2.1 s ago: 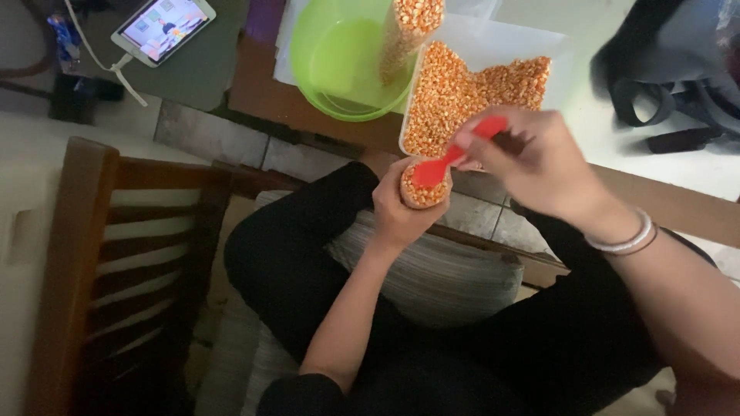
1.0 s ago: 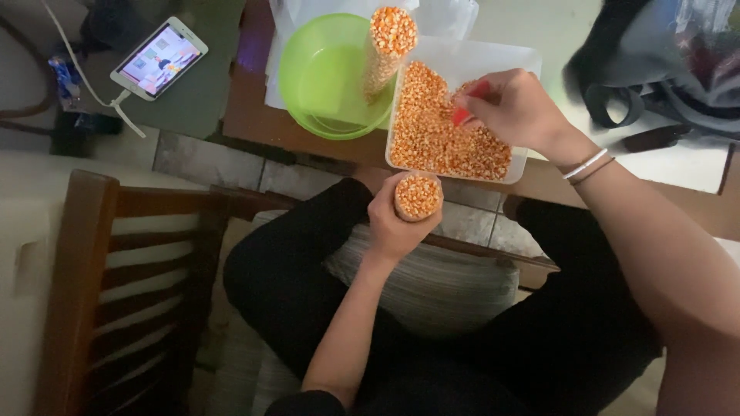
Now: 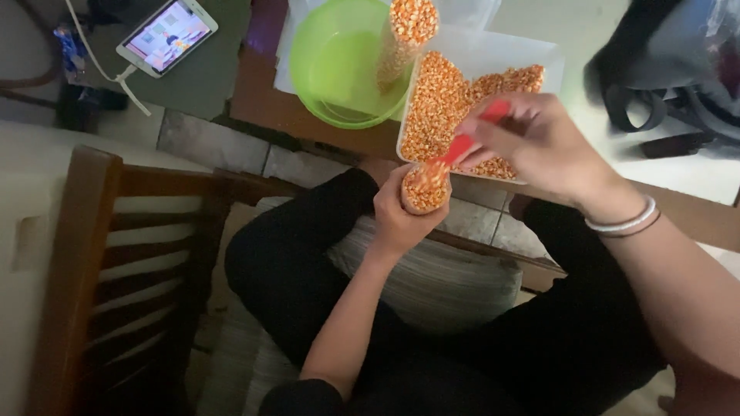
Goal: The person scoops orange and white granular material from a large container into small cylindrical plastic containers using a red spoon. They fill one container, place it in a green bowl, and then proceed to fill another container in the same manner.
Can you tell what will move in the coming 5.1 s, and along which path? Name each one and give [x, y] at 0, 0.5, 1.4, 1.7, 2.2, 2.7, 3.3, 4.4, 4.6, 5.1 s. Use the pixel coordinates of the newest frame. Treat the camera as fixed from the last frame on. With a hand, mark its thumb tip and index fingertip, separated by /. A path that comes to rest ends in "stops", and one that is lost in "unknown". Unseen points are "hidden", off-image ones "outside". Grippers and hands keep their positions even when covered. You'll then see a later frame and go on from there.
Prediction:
red plastic spoon: [465, 142] [457, 152] [480, 70] [468, 102] [503, 89] [477, 128] [451, 160] [455, 148] [475, 110] [469, 100]
right hand: [465, 131]/[454, 139] [461, 147]/[452, 148] [489, 67]/[480, 69] [460, 106]/[459, 107] [509, 64]/[506, 81] [481, 111]/[472, 129] [453, 152]/[447, 158] [457, 132]/[452, 142] [489, 92]/[475, 103] [467, 104]/[460, 102]

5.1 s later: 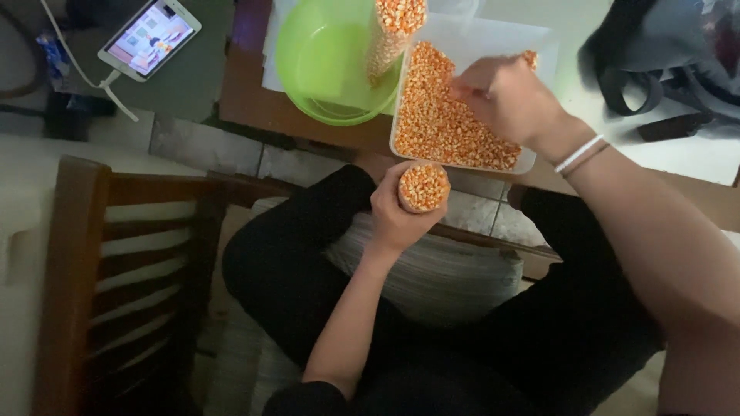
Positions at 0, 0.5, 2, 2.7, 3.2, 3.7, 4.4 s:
red plastic spoon: [462, 90] [480, 87] [454, 143] [462, 87] [489, 82] [498, 79] [451, 145]
right hand: [461, 94]/[453, 92] [481, 65]/[475, 77] [457, 133]/[449, 141] [462, 85]/[455, 92] [489, 64]/[485, 79] [505, 56]/[496, 70] [455, 137]/[445, 139]

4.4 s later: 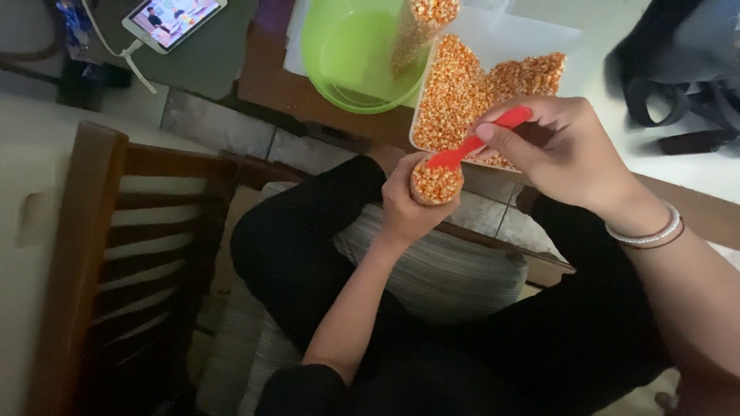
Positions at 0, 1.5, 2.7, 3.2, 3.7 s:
red plastic spoon: [475, 140] [477, 162] [578, 92] [597, 97] [612, 99]
clear plastic bag filled with corn kernels: [436, 183] [425, 190] [342, 11] outside outside
left hand: [457, 192]/[431, 158] [456, 198]/[432, 170] [372, 19]/outside outside outside
right hand: [481, 132]/[470, 134] [483, 143]/[473, 151] [608, 67]/[585, 77] [627, 72]/[609, 79] [644, 75]/[631, 83]

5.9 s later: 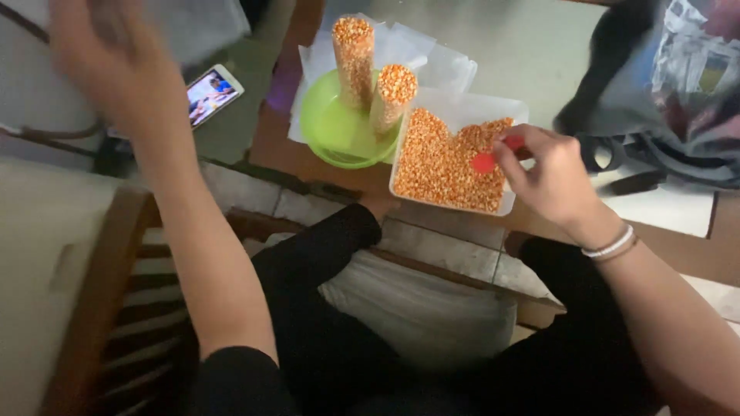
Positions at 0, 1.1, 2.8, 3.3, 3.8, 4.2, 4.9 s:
red plastic spoon: [499, 151] [494, 200] [466, 209] [493, 184] [508, 182] stops
empty clear plastic bag: [191, 29] [441, 313] [453, 326] [468, 312] [471, 294] [479, 287] [478, 282]
left hand: [110, 23]/[127, 39] [416, 291]/[415, 297] [453, 277]/[440, 292] [463, 264]/[446, 282] [476, 267]/[478, 276] [481, 275]/[468, 278] [470, 275]/[467, 271]
right hand: [494, 150]/[494, 149] [462, 147]/[465, 149] unknown

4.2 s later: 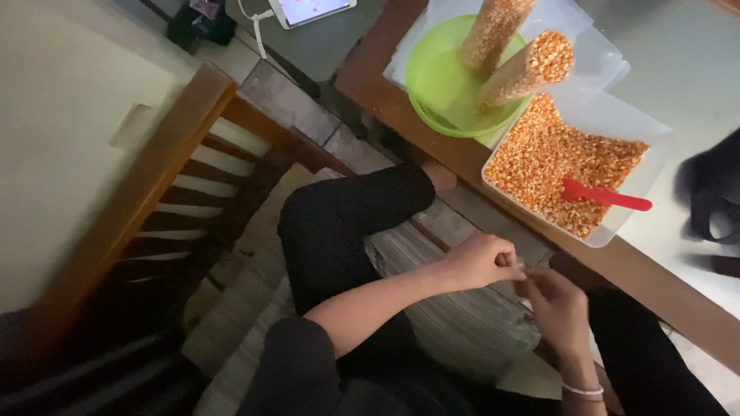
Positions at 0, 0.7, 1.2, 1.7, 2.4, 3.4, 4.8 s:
empty clear plastic bag: [516, 289] [512, 283] [512, 279] [500, 275] [498, 279] [498, 271] [516, 250]
left hand: [526, 278]/[510, 276] [508, 274]/[506, 269] [505, 267]/[518, 249] [451, 174]/[451, 160] [461, 172]/[460, 181] [455, 190]/[451, 196] [515, 265]/[507, 232]
right hand: [524, 283]/[518, 278] [514, 282]/[518, 274] [515, 279]/[525, 267] [517, 282]/[515, 274] [517, 285]/[515, 277] [509, 278]/[512, 277] [528, 266]/[533, 272]

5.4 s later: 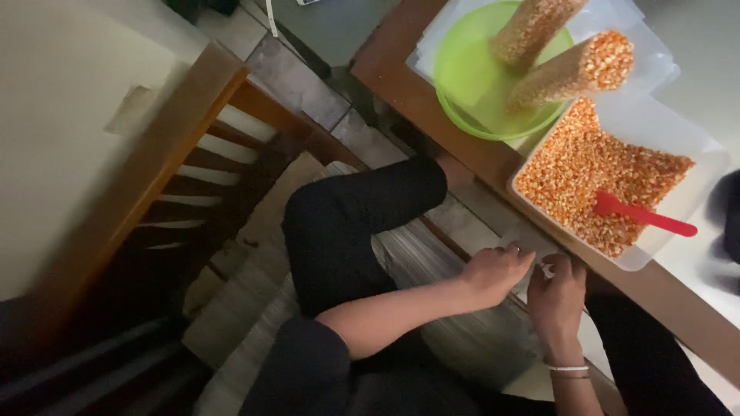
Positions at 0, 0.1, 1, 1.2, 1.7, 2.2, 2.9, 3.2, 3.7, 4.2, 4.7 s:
red plastic spoon: [643, 215] [643, 215] [643, 215] [643, 215] [643, 215] [643, 215] [643, 215] [643, 215] [643, 215] [638, 210] [666, 185]
empty clear plastic bag: [533, 263] [525, 261] [520, 276] [519, 273] [514, 269] [525, 285] [532, 281] [531, 282] [527, 285] [533, 264] [529, 251]
left hand: [506, 270]/[523, 261] [504, 267]/[518, 262] [500, 274]/[523, 256] [501, 278]/[520, 256] [506, 279]/[522, 250] [504, 294]/[536, 258] [513, 297]/[524, 254] [514, 294]/[531, 256] [537, 310]/[544, 262] [535, 288]/[535, 232] [533, 280]/[529, 229]
right hand: [542, 267]/[551, 259] [529, 266]/[534, 259] [528, 275]/[535, 275] [528, 274]/[533, 274] [536, 271]/[539, 269] [552, 286]/[552, 279] [529, 311]/[540, 308] [549, 289]/[543, 278] [547, 301]/[545, 289] [647, 207]/[674, 224] [676, 189]/[667, 194]

